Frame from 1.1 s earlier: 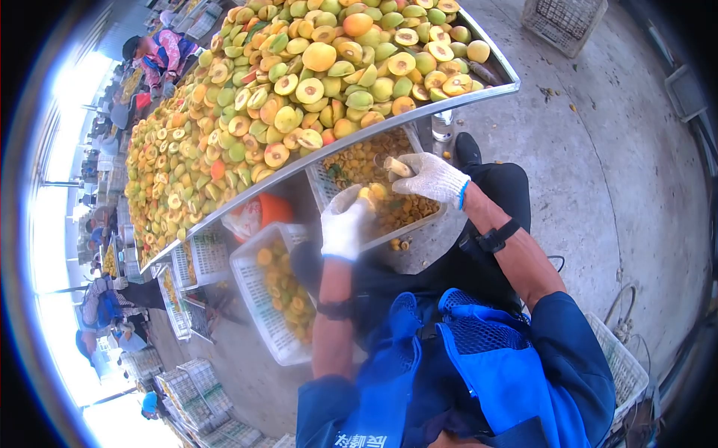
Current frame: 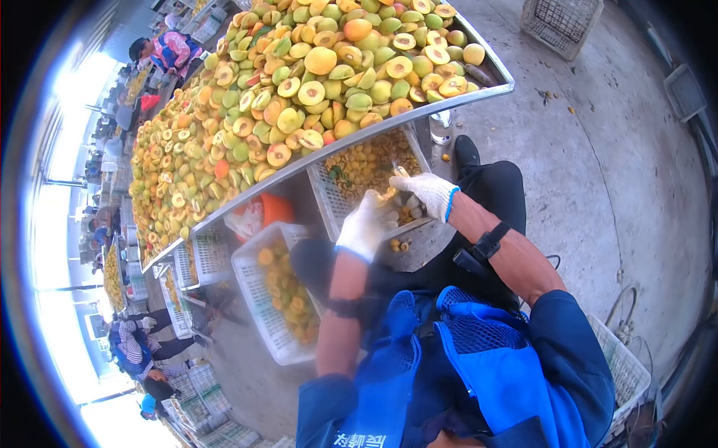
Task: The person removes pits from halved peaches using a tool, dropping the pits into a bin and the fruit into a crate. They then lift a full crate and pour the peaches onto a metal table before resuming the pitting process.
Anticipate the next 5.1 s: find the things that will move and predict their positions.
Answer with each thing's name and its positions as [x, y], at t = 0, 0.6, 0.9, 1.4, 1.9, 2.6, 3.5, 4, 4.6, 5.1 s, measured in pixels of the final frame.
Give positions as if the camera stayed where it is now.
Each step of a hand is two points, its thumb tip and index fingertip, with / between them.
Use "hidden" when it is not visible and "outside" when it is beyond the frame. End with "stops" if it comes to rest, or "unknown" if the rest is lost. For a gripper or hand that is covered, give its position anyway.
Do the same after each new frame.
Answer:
wooden-handled pitting tool: [401, 175] [400, 177] [401, 176] [394, 169] [399, 159] [404, 158] [401, 195] stops
yellow peach halves: [385, 196] [383, 202] [379, 197] [375, 193] [375, 183] [376, 187] [377, 194] [382, 201] [374, 194] [375, 192]
left hand: [369, 192]/[382, 195] [373, 193]/[386, 200] [381, 197]/[382, 197] [366, 191]/[372, 191] [372, 189]/[364, 176] [366, 196]/[371, 183] [365, 202]/[379, 190] [372, 209]/[384, 195] [360, 206]/[368, 190] [363, 202]/[375, 190]
right hand: [392, 182]/[397, 198] [390, 188]/[397, 200] [391, 192]/[395, 201] [383, 190]/[386, 189] [387, 178]/[385, 170] [400, 180]/[391, 164] [407, 207]/[404, 191] [405, 209]/[399, 191] [399, 206]/[395, 188] [401, 206]/[409, 194]

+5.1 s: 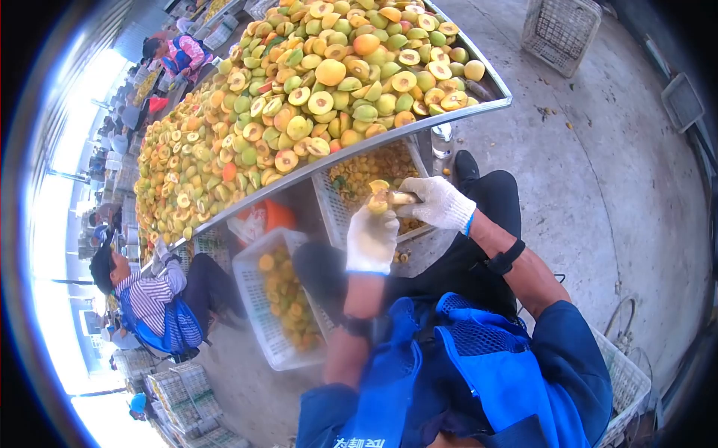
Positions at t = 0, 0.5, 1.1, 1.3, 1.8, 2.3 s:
wooden-handled pitting tool: [399, 198] [393, 189] [407, 149] [411, 138] [420, 113] [420, 113]
yellow peach halves: [378, 196] [368, 187] [354, 189] [351, 190] [346, 186] [366, 175]
left hand: [366, 205]/[378, 194] [353, 198]/[365, 187] [345, 201]/[353, 189] [344, 204]/[342, 184] [350, 202]/[335, 189] [363, 193]/[359, 179]
right hand: [403, 210]/[410, 199] [393, 202]/[405, 192] [415, 115]/[424, 112] [415, 111]/[420, 103] [454, 81]/[458, 83] [479, 88]/[480, 85]

